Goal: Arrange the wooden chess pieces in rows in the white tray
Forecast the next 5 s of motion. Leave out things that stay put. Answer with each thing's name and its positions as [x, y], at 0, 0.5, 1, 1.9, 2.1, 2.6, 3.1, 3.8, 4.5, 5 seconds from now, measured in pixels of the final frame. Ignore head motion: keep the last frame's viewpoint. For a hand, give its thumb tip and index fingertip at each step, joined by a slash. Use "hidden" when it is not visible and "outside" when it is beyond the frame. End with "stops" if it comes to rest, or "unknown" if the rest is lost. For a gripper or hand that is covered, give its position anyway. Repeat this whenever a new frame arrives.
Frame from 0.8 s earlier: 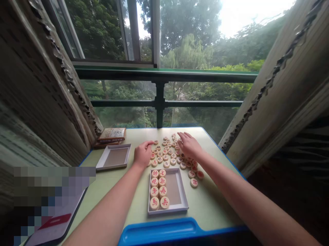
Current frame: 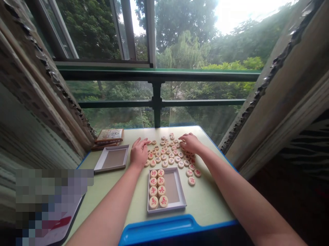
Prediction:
round wooden chess piece with black character: hidden [175, 140] [168, 141] [183, 147] [195, 141] [180, 148] [182, 157] hidden hidden hidden
left hand: [144, 145]/[150, 142] [144, 146]/[151, 144] [143, 147]/[150, 147] [141, 148]/[148, 149] [138, 150]/[144, 150] [147, 151]/[153, 153] [145, 150]/[150, 150] stops
right hand: [182, 143]/[178, 139] [173, 139]/[173, 140] [164, 141]/[168, 141] [184, 145]/[182, 145] [197, 140]/[194, 137] [183, 152]/[179, 146] [184, 161]/[180, 156] [182, 151]/[178, 148] stops

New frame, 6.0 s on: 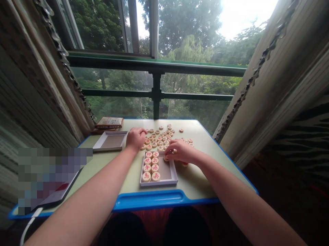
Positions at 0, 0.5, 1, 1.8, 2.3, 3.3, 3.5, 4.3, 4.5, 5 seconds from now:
round wooden chess piece with black character: hidden hidden hidden hidden hidden [178, 138] [172, 142] [168, 160] stops
right hand: [167, 156]/[165, 155] [167, 161]/[166, 160] [167, 158]/[168, 157] [169, 157]/[166, 156] [182, 139]/[181, 140] [179, 137]/[177, 137] [174, 145]/[172, 143] [169, 158]/[168, 158] [168, 162]/[168, 160] [169, 166]/[167, 163]

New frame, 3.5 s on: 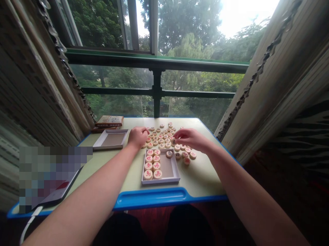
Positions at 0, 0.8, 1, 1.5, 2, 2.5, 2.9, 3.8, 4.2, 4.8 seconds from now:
round wooden chess piece with black character: [173, 139] [169, 158] stops
round wooden chess piece with black character: hidden hidden hidden hidden hidden hidden hidden hidden [178, 152] [171, 151]
left hand: [145, 132]/[149, 134] [144, 131]/[148, 134] [143, 132]/[148, 134] [143, 132]/[148, 134] [144, 132]/[148, 134] [145, 133]/[149, 136] [149, 135]/[152, 138] [147, 137]/[150, 138] [149, 137]/[151, 139] [149, 137]/[152, 140]
right hand: [175, 143]/[173, 141] [171, 156]/[170, 155] [170, 160]/[169, 158] [170, 164]/[168, 160] [171, 161]/[172, 157] [182, 146]/[178, 145] [185, 154]/[185, 153] [191, 164]/[186, 158] [180, 155]/[178, 151] [170, 153]/[173, 149]

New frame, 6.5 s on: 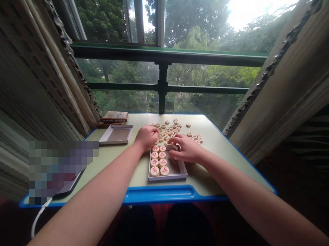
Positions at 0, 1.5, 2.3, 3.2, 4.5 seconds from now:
left hand: [156, 133]/[159, 135] [156, 132]/[158, 135] [169, 143]/[171, 149] [174, 146]/[172, 153] [159, 125]/[162, 129]
right hand: [172, 152]/[169, 144] [171, 147]/[170, 144] [184, 140]/[181, 140] [178, 151]/[177, 145] [184, 138]/[182, 139]

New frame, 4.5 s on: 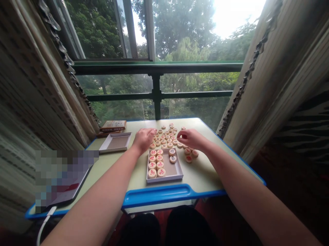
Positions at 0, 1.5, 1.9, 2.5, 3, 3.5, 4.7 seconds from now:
left hand: [155, 130]/[158, 134] [146, 133]/[152, 130] [145, 138]/[152, 135] [137, 137]/[143, 131] [144, 137]/[150, 134] [158, 136]/[160, 137] [157, 137]/[160, 135]
right hand: [179, 140]/[177, 141] [174, 143]/[169, 142] [175, 141]/[168, 137] [182, 141]/[180, 142] [184, 143]/[180, 142] [177, 143]/[173, 141] [176, 141]/[172, 143]

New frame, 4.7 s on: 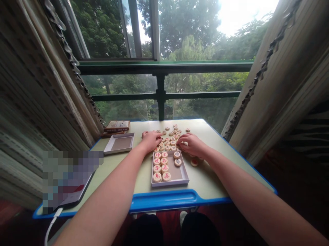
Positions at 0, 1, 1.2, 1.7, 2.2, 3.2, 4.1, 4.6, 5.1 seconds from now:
round wooden chess piece with black character: [178, 145] [174, 139] [175, 141] [175, 143] [178, 159] stops
left hand: [161, 139]/[164, 137] [175, 139]/[173, 135] [175, 141]/[173, 136] [176, 141]/[176, 137] [172, 138]/[172, 137] [158, 134]/[159, 130] [157, 142]/[161, 143] [161, 139]/[161, 139] [162, 143]/[163, 143]
right hand: [181, 144]/[176, 145] [175, 143]/[173, 139] [175, 144]/[174, 140] [176, 147]/[176, 143] [180, 165]/[177, 158] [178, 164]/[176, 159] [178, 142]/[174, 141] [178, 143]/[173, 144] [181, 141]/[178, 142]

